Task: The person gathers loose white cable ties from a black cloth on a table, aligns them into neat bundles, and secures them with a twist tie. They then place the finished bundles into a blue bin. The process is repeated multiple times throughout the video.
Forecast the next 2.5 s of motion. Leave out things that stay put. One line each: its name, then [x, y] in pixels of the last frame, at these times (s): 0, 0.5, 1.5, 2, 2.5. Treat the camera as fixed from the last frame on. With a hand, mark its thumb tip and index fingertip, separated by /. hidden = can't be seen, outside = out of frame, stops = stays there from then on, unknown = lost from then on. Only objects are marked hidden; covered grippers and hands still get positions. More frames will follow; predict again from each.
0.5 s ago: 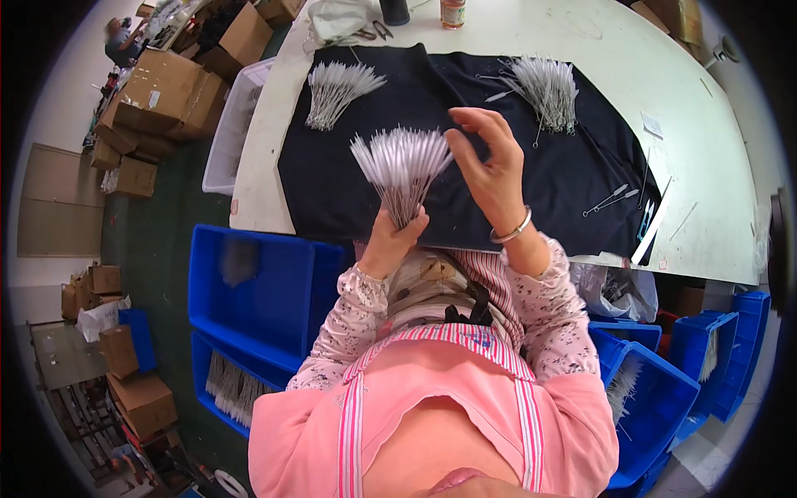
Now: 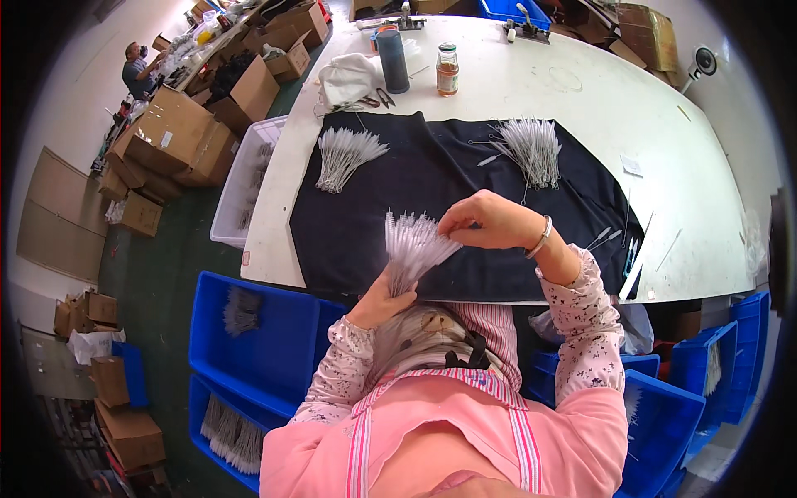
bundle of white wire-handled brushes: [412, 249] [409, 242] [415, 245] [393, 217] [398, 219]
single white wire-handled brush: hidden hidden [470, 179] [418, 218] hidden
left hand: [417, 291]/[415, 271] [416, 296]/[417, 265] [418, 296]/[423, 269] [413, 241]/[423, 228] [425, 258]/[426, 246]
right hand: [456, 236]/[445, 233] [451, 217]/[448, 215] [499, 147]/[495, 146] [434, 259]/[431, 256] [420, 229]/[420, 225]

